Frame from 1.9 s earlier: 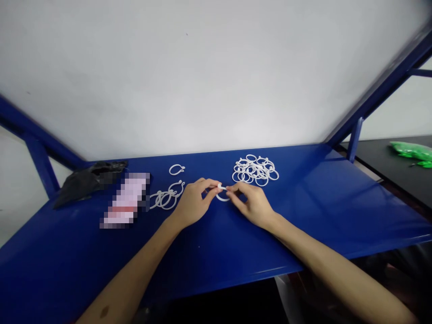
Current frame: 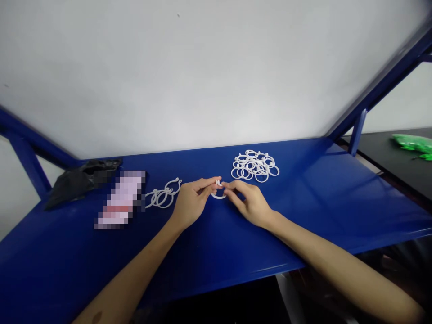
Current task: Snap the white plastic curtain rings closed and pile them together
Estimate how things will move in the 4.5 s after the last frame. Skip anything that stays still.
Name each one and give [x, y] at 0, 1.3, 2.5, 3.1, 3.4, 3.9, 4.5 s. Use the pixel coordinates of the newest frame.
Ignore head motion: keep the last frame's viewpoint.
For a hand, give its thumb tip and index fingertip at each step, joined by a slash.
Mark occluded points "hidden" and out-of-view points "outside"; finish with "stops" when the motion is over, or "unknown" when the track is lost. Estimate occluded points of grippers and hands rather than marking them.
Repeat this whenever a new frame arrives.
white plastic curtain ring: [219, 190] [276, 162] hidden hidden hidden hidden hidden
white plastic curtain ring: hidden [195, 201] [226, 196] [268, 164] [272, 166] [274, 164] [275, 169]
white plastic curtain ring: [172, 187] [172, 187] [172, 187] [176, 184] [177, 183] [184, 185] [195, 179]
left hand: [217, 183]/[221, 178] [198, 192]/[197, 196] [221, 191]/[223, 197] [196, 177]/[198, 170] [178, 180]/[177, 177] [183, 177]/[183, 177] [191, 171]/[191, 167]
right hand: [227, 191]/[223, 191] [271, 153]/[270, 154] [233, 194]/[228, 199] [264, 161]/[259, 162] [270, 164]/[270, 165] [271, 158]/[270, 158] [275, 170]/[274, 172]

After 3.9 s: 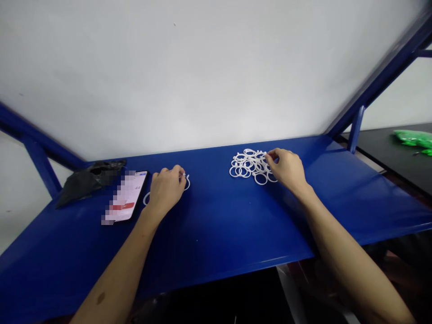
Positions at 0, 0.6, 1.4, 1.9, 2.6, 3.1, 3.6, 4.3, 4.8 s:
white plastic curtain ring: [184, 184] [194, 177] [213, 185] [221, 188] [259, 164] [258, 167] hidden hidden hidden
white plastic curtain ring: [169, 194] [169, 194] [169, 194] [169, 194] [175, 195] [178, 196] [197, 185] [223, 189] [225, 190]
white plastic curtain ring: [162, 194] [162, 194] [162, 194] [162, 194] hidden hidden [183, 196] stops
left hand: [184, 176]/[183, 176] [190, 170]/[191, 167] [210, 178]/[209, 176] [219, 182]/[215, 181] [199, 180]/[202, 175] [177, 190]/[181, 184] [194, 181]/[192, 184] [216, 186]/[218, 187] [219, 190]/[219, 192]
right hand: [268, 156]/[267, 157] [273, 169]/[272, 170] [254, 163]/[252, 162] [227, 188]/[226, 187] [254, 162]/[252, 162] [255, 165]/[253, 166] [246, 169]/[243, 170] [226, 190]/[225, 193] [228, 190]/[224, 193]

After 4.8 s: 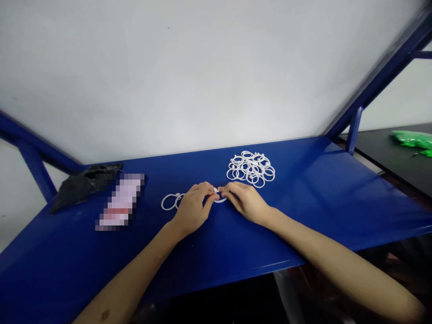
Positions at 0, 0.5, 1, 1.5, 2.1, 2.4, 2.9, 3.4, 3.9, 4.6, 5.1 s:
white plastic curtain ring: [219, 195] [264, 160] [261, 161] hidden hidden hidden hidden hidden hidden hidden hidden
white plastic curtain ring: [182, 202] [183, 201] [190, 194] [215, 198] [217, 196] [217, 196] [219, 194] [269, 167] [267, 164] hidden hidden
white plastic curtain ring: [169, 202] [174, 202] [179, 202] [205, 211] [205, 211] [205, 211] [205, 211] [205, 211] [205, 203] [217, 191] [218, 193]
left hand: [216, 194]/[215, 195] [178, 195]/[186, 186] [186, 188]/[186, 190] [208, 192]/[207, 194] [216, 191]/[215, 196] [217, 193]/[218, 199] [222, 196]/[220, 201] [203, 198]/[207, 192] [205, 194]/[207, 195] [213, 185]/[212, 181] [216, 188]/[215, 186]
right hand: [224, 194]/[220, 197] [259, 156]/[257, 155] [258, 155]/[255, 156] [216, 203]/[222, 205] [221, 195]/[223, 195] [223, 196]/[221, 199] [226, 194]/[221, 195] [270, 163]/[269, 163] [265, 157]/[264, 154] [222, 191]/[223, 184] [224, 192]/[223, 194]

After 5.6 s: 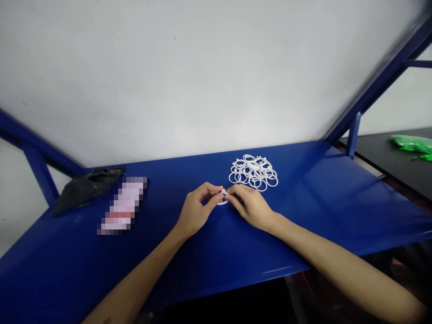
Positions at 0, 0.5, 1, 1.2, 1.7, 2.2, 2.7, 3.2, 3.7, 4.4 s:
white plastic curtain ring: [222, 196] [223, 195] [228, 190] [227, 190] [230, 194] [229, 192] [232, 192] [257, 168] hidden hidden
left hand: [221, 194]/[221, 193] [220, 193]/[221, 187] [227, 205]/[232, 181] [229, 208]/[230, 179] [227, 209]/[231, 183] [226, 205]/[228, 181] [225, 205]/[232, 184] [219, 200]/[219, 189] stops
right hand: [227, 195]/[227, 199] [226, 197]/[226, 194] [232, 188]/[235, 188] [232, 187]/[236, 189] [235, 189]/[235, 195] [233, 189]/[231, 193] [234, 189]/[232, 194] [253, 167]/[249, 166] [239, 183]/[235, 175] [228, 208]/[223, 201]

